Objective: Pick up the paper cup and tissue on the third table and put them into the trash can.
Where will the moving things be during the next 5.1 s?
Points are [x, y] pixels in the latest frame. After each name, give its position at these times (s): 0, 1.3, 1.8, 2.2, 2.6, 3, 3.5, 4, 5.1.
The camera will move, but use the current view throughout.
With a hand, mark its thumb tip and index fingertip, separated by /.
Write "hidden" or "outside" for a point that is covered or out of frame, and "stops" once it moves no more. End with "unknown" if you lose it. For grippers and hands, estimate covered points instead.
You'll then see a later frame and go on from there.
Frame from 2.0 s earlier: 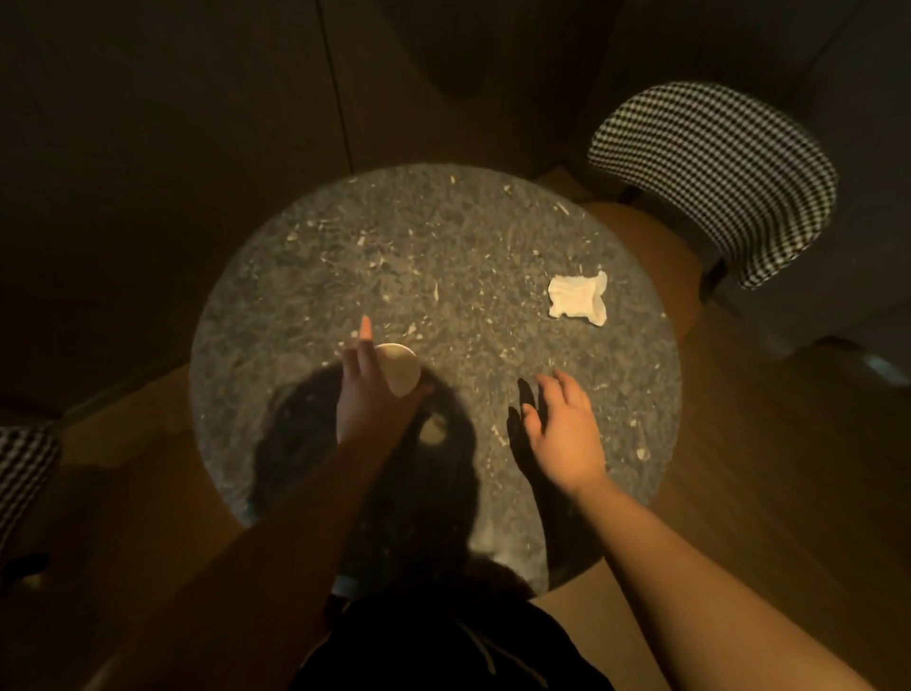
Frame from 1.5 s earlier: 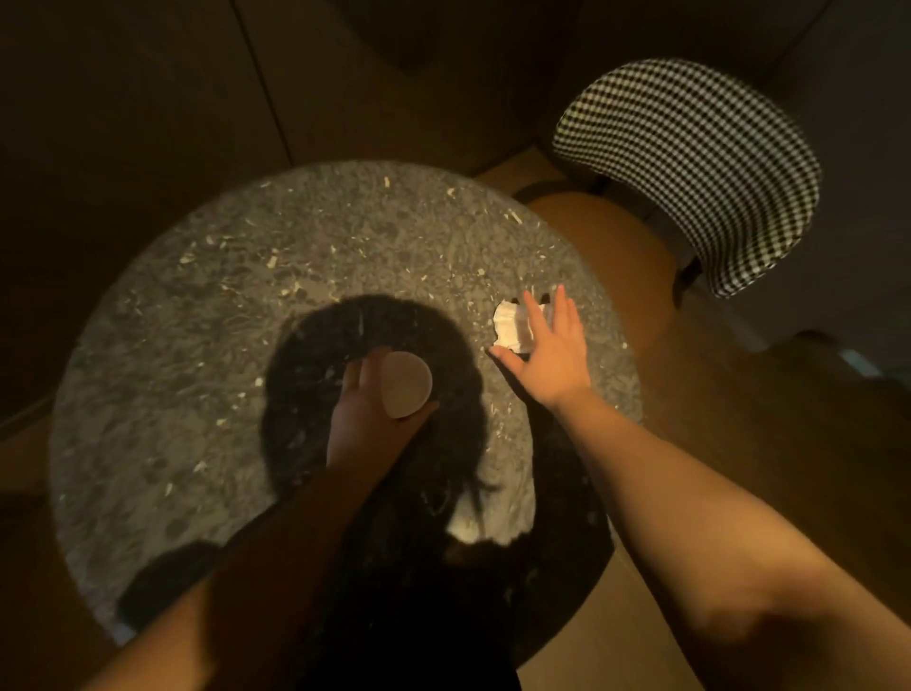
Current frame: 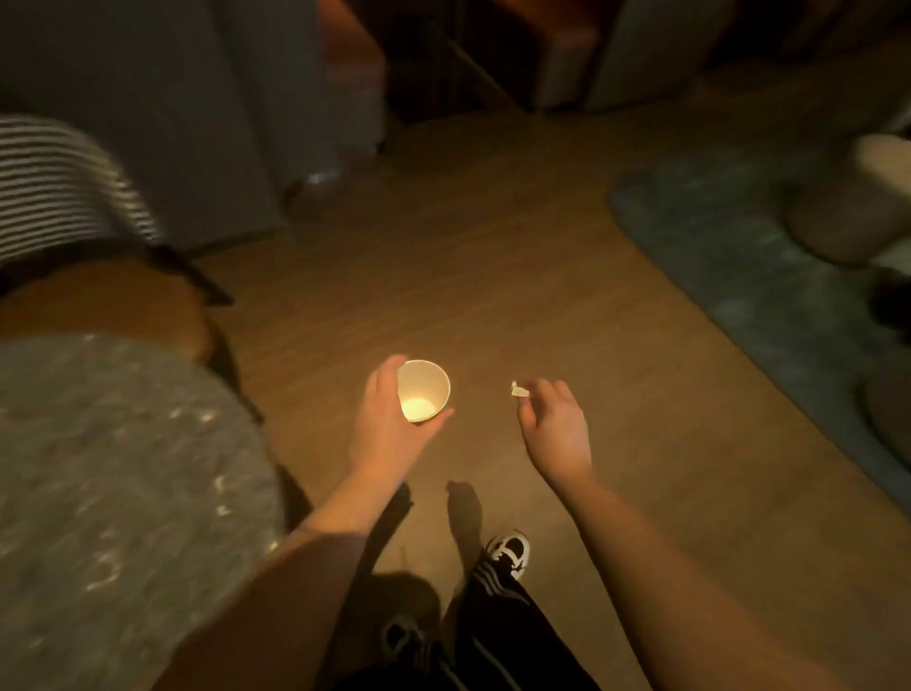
red paper cup: [423, 390] outside outside outside outside outside outside hidden hidden
crumpled white tissue: [520, 390] outside outside outside outside outside outside hidden hidden
left hand: [452, 406]/[406, 356] outside outside outside outside outside outside unknown
right hand: [523, 397]/[521, 388] outside outside outside outside outside outside unknown

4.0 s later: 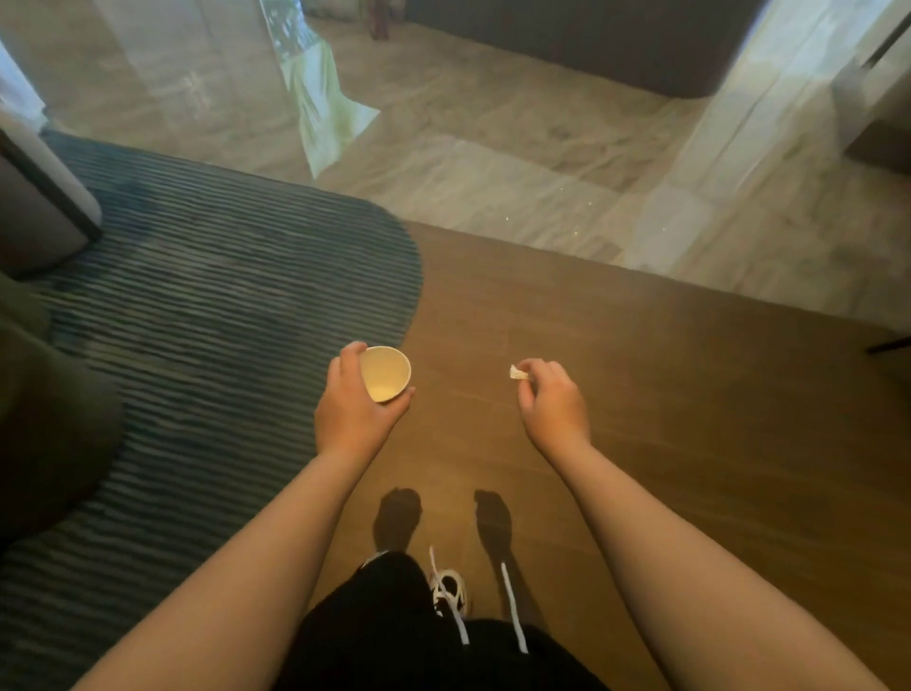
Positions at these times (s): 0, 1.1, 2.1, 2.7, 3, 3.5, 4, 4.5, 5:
red paper cup: [384, 373] [365, 125] [187, 66] [79, 18] outside outside outside outside outside
crumpled white tissue: [518, 373] [439, 56] outside outside outside outside outside outside outside
left hand: [410, 389]/[364, 346] [389, 63]/[358, 51] outside outside outside outside outside outside outside
right hand: [522, 377]/[516, 371] [440, 56]/[437, 58] outside outside outside outside outside outside outside

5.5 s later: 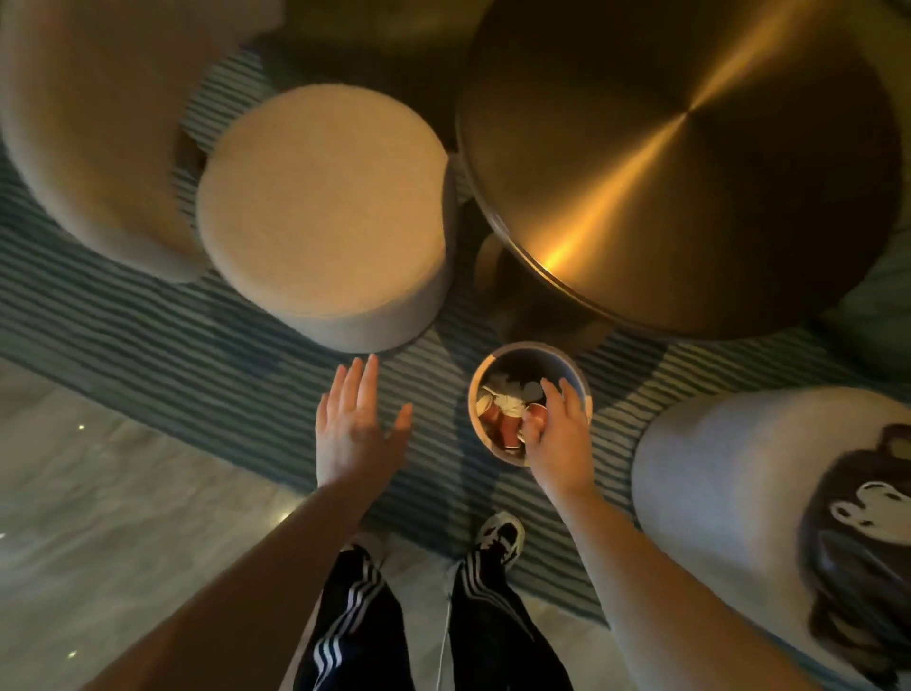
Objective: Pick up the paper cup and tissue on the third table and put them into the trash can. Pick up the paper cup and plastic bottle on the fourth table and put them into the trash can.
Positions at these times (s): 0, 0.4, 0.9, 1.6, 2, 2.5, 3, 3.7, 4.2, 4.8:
left hand: [407, 401]/[368, 354] outside outside outside outside outside outside outside outside outside
right hand: [529, 410]/[545, 379] [104, 350]/[125, 297] outside outside outside outside outside outside outside outside

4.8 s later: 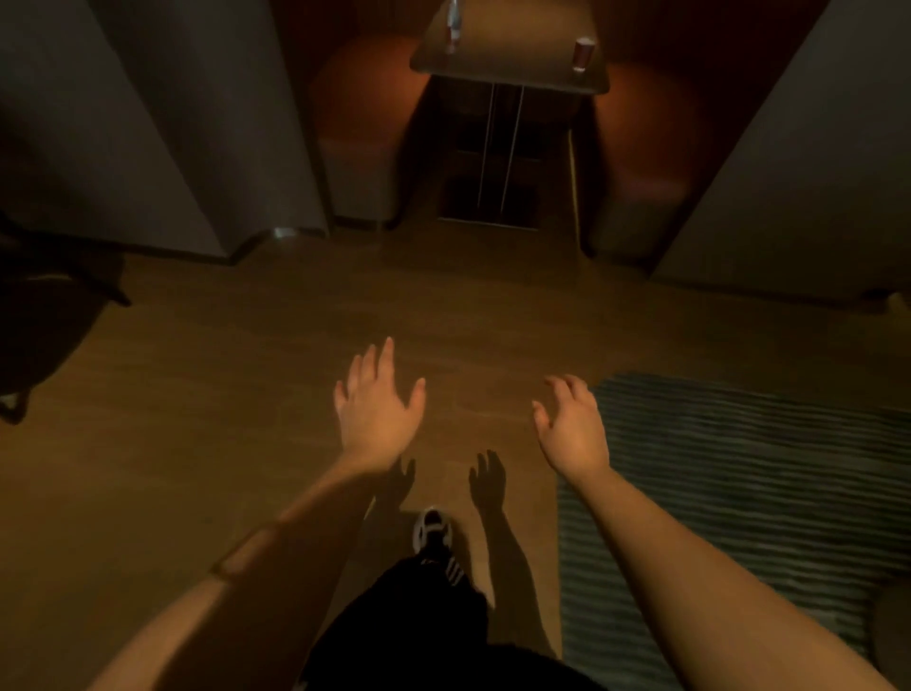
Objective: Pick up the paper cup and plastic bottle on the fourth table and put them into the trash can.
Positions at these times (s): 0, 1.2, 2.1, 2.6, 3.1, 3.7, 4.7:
red paper cup: [582, 54] [582, 54] [582, 54] [532, 47] [498, 48] [552, 38] [489, 216]
clear plastic bottle with red cap: [454, 24] [454, 24] [454, 24] [454, 24] [454, 18] [522, 19] [545, 184]
left hand: [419, 375]/[385, 335] [529, 54]/[513, 40] [549, 30]/[527, 26] [490, 11]/[456, 7] [464, 16]/[448, 6] [527, 14]/[520, 4] [520, 167]/[556, 168]
right hand: [535, 400]/[546, 378] [577, 78]/[582, 75] [569, 44]/[590, 32] [527, 48]/[532, 34] [490, 49]/[500, 35] [540, 33]/[560, 22] [496, 195]/[496, 203]

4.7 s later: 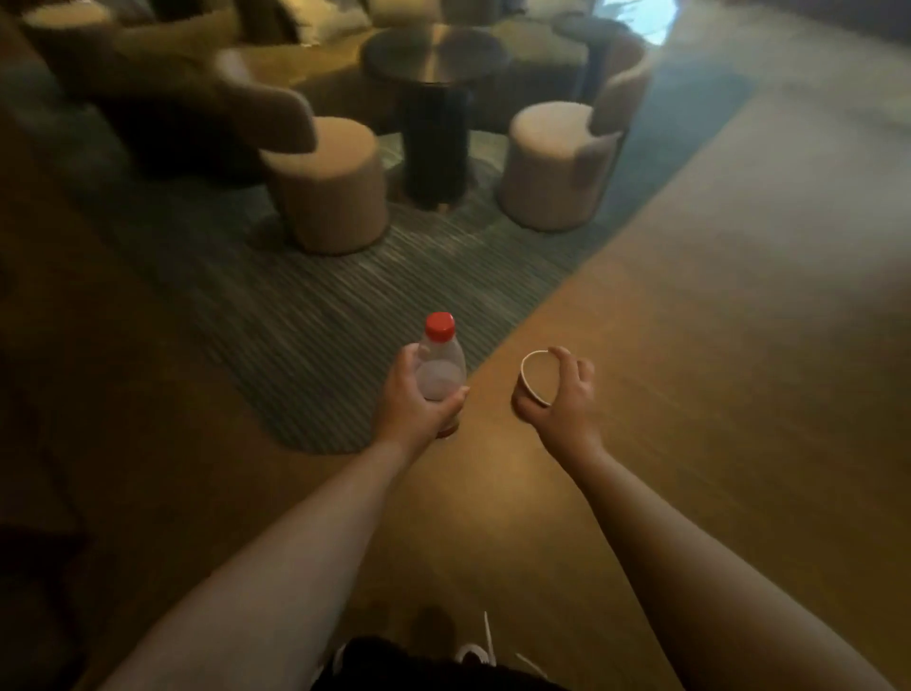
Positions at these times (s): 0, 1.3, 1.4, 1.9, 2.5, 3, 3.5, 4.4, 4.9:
red paper cup: [538, 379] [821, 231] [841, 219] [886, 169] [879, 109] outside outside outside outside
clear plastic bottle with red cap: [440, 370] [755, 184] [774, 176] [825, 134] [833, 85] [874, 61] outside [906, 1] outside
left hand: [469, 388]/[434, 349] [774, 193]/[756, 165] [794, 185]/[776, 157] [848, 137]/[826, 115] [851, 85]/[831, 69] [892, 60]/[873, 49] outside outside outside
right hand: [514, 394]/[549, 347] [805, 225]/[843, 210] [826, 214]/[862, 199] [876, 164]/[905, 147] [872, 105]/[891, 93] outside outside outside outside

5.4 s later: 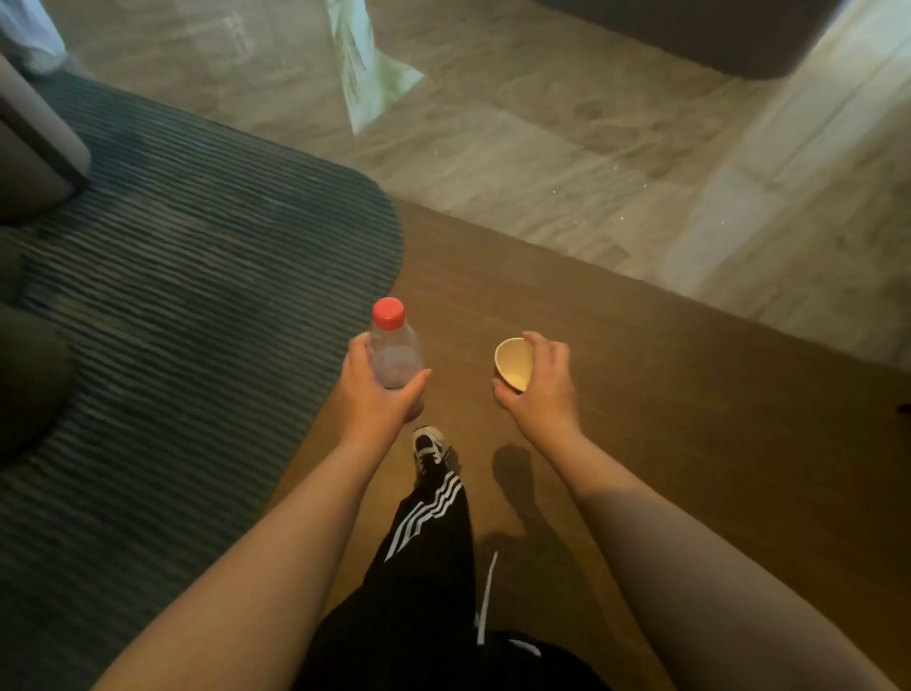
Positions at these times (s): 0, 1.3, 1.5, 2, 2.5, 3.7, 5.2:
red paper cup: [514, 365] outside outside outside outside outside outside
clear plastic bottle with red cap: [396, 358] outside outside outside outside outside outside
left hand: [428, 371]/[380, 336] outside outside outside outside outside outside
right hand: [495, 378]/[525, 332] [422, 6]/outside outside outside outside outside outside

